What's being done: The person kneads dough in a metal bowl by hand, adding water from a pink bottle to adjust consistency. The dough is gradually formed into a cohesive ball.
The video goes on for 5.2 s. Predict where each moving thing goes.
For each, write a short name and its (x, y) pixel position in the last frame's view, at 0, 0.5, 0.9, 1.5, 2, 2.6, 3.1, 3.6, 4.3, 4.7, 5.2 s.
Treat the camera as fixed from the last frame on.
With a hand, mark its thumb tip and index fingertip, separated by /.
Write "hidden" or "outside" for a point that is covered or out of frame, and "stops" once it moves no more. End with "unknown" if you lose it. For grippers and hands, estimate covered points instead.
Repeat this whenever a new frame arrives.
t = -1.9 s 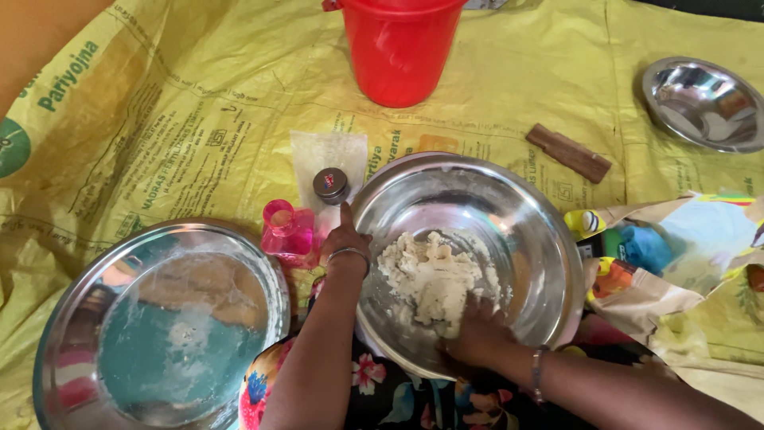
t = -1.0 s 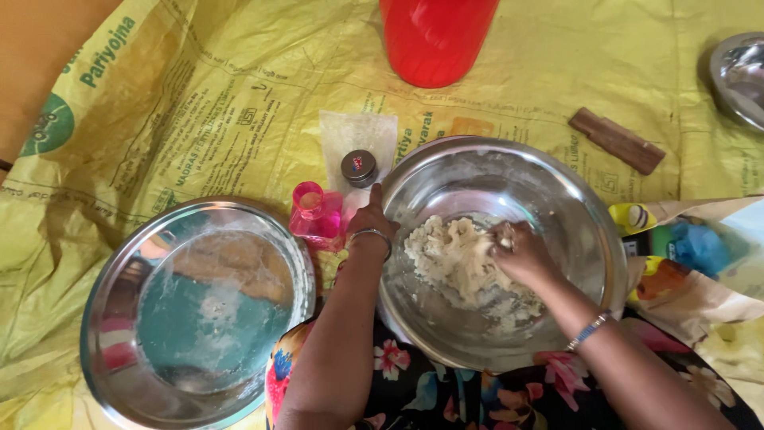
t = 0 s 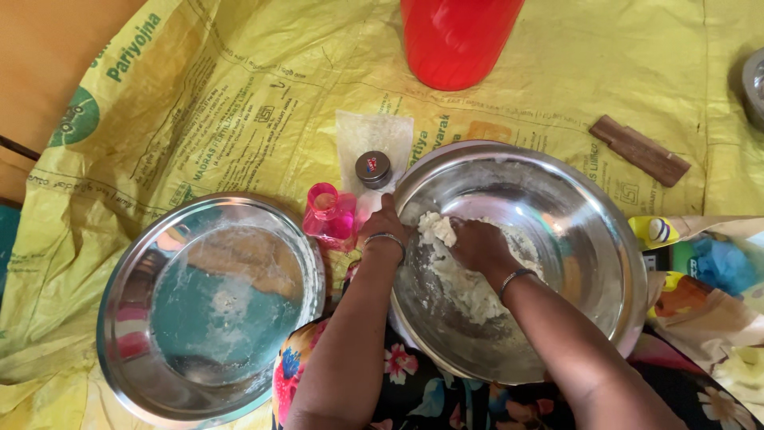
pale flour dough: (472, 265) (479, 274) (519, 294) (499, 282) (493, 283) (489, 267) (490, 279) (476, 278) (477, 258) (475, 285) (495, 264)
right hand: (455, 246)/(452, 220) (492, 301)/(467, 263) (574, 336)/(557, 313) (474, 311)/(476, 265) (486, 298)/(480, 260) (481, 244)/(501, 234) (491, 342)/(492, 268) (495, 319)/(473, 272) (479, 258)/(483, 229) (461, 320)/(460, 272) (493, 284)/(497, 249)

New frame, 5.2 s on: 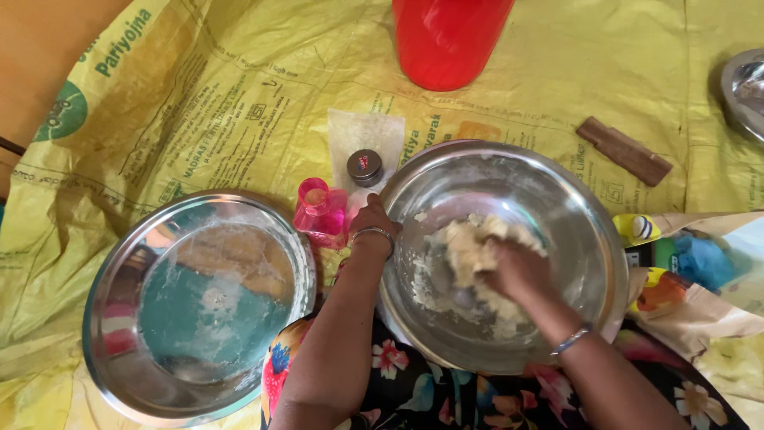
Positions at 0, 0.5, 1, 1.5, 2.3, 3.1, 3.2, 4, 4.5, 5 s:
pale flour dough: (482, 260) (489, 251) (473, 256) (474, 267) (465, 268) (466, 264) (469, 269) (467, 249) (469, 273) (491, 284)
left hand: (401, 226)/(375, 206) (401, 225)/(373, 206) (401, 225)/(373, 207) (400, 227)/(372, 207) (403, 228)/(375, 208) (403, 224)/(375, 206) (403, 226)/(375, 207) (402, 226)/(374, 207) (402, 226)/(374, 209) (478, 291)/(451, 240)
right hand: (480, 280)/(484, 246) (464, 296)/(454, 277) (497, 282)/(476, 271) (463, 232)/(466, 212) (441, 254)/(435, 224) (451, 302)/(447, 251) (460, 313)/(452, 265) (448, 227)/(456, 214) (446, 309)/(452, 280) (504, 257)/(504, 258)

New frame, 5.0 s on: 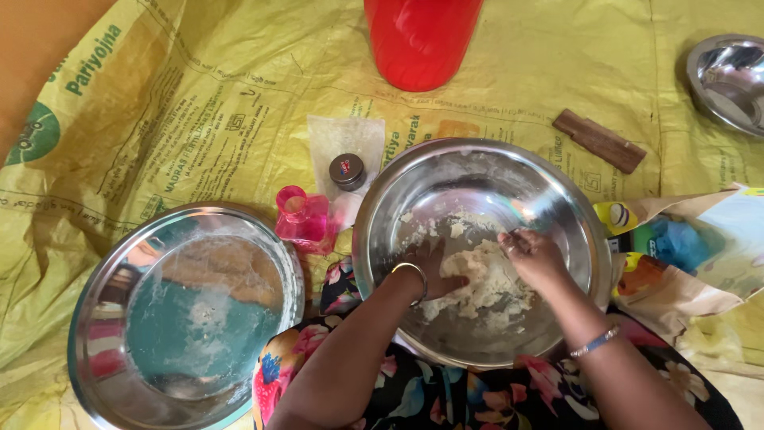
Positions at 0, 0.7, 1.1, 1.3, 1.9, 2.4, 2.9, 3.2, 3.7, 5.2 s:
pale flour dough: (480, 277) (469, 271) (472, 267) (473, 277) (454, 256) (457, 240) (460, 259) (463, 233) (468, 263) (456, 259)
left hand: (467, 285)/(438, 236) (440, 304)/(441, 275) (460, 302)/(446, 280) (455, 298)/(438, 272) (453, 239)/(451, 244) (432, 231)/(428, 248) (429, 226)/(430, 241) (413, 220)/(425, 248) (454, 225)/(436, 202) (461, 240)/(436, 231)
right hand: (491, 250)/(491, 250) (466, 242)/(476, 221) (464, 227)/(483, 225) (456, 252)/(475, 224) (446, 295)/(448, 238) (455, 235)/(464, 215) (468, 267)/(467, 231) (475, 290)/(452, 247) (473, 245)/(465, 247) (460, 214)/(463, 229)

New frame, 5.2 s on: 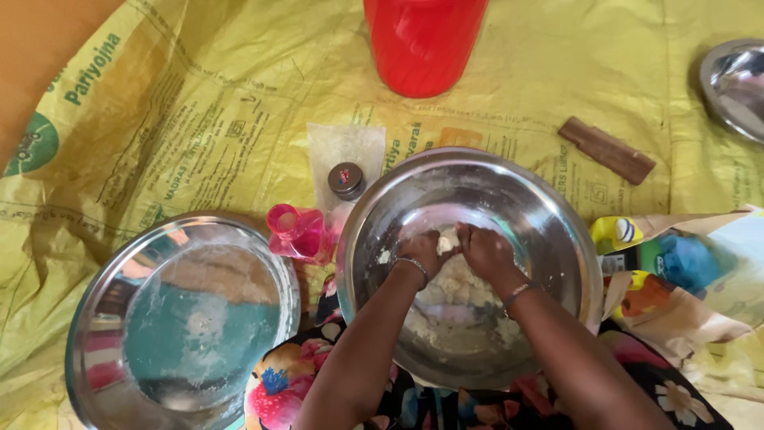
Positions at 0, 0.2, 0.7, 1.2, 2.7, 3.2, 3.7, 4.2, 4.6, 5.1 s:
pale flour dough: (456, 272) (461, 273) (465, 314) (458, 305) (454, 303) (454, 277) (461, 315) (465, 333) (463, 326) (463, 297)
left hand: (461, 253)/(436, 242) (468, 292)/(444, 249) (449, 363)/(450, 316) (463, 333)/(450, 260) (444, 335)/(438, 273) (446, 288)/(432, 264) (438, 366)/(431, 310) (436, 370)/(442, 337) (439, 346)/(440, 316) (420, 254)/(388, 230)
right hand: (460, 226)/(464, 240) (465, 263)/(474, 249) (475, 346)/(480, 340) (453, 304)/(453, 278) (459, 331)/(469, 279) (467, 278)/(478, 254) (473, 356)/(479, 299) (477, 359)/(482, 337) (482, 345)/(480, 323) (502, 265)/(499, 256)

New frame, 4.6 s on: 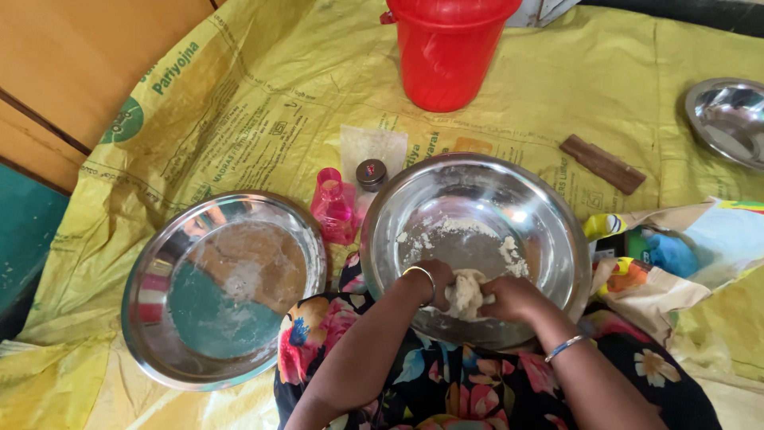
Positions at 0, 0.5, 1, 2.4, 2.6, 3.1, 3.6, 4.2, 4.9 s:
pale flour dough: (466, 295) (466, 271) (459, 260) (461, 292) (469, 294) (451, 287) stops
left hand: (444, 310)/(446, 288) (431, 233)/(404, 216) (452, 291)/(459, 235) (441, 319)/(443, 293) (445, 286)/(429, 285) (429, 224)/(429, 224) (423, 200)/(424, 198) (423, 192)/(420, 188) (422, 193)/(420, 188)
right hand: (481, 313)/(481, 297) (501, 244)/(500, 241) (460, 290)/(462, 242) (476, 320)/(480, 306) (498, 271)/(499, 275) (468, 242)/(483, 221) (441, 247)/(447, 232) (439, 226)/(455, 198) (433, 247)/(432, 242)

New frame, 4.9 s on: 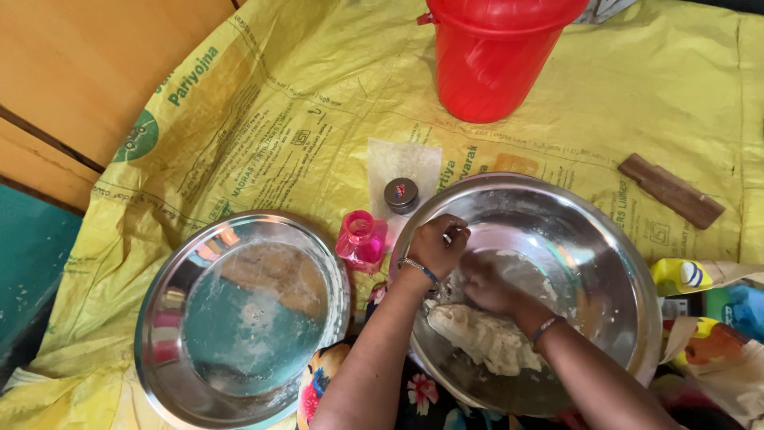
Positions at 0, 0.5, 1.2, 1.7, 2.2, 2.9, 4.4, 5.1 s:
pale flour dough: (483, 337) (483, 337) (483, 337) (501, 339) (494, 300) (498, 328) (524, 313) (525, 312)
left hand: (466, 233)/(463, 225) (465, 233)/(462, 226) (439, 243)/(423, 233) (475, 359)/(493, 289) (469, 299)/(472, 273) (498, 356)/(461, 300) (529, 362)/(528, 342) (511, 338)/(493, 292)
right hand: (467, 278)/(465, 270) (460, 292)/(455, 288) (536, 314)/(546, 301) (499, 365)/(504, 308) (497, 307)/(505, 275) (498, 351)/(511, 312) (515, 313)/(527, 279) (518, 291)/(534, 274)

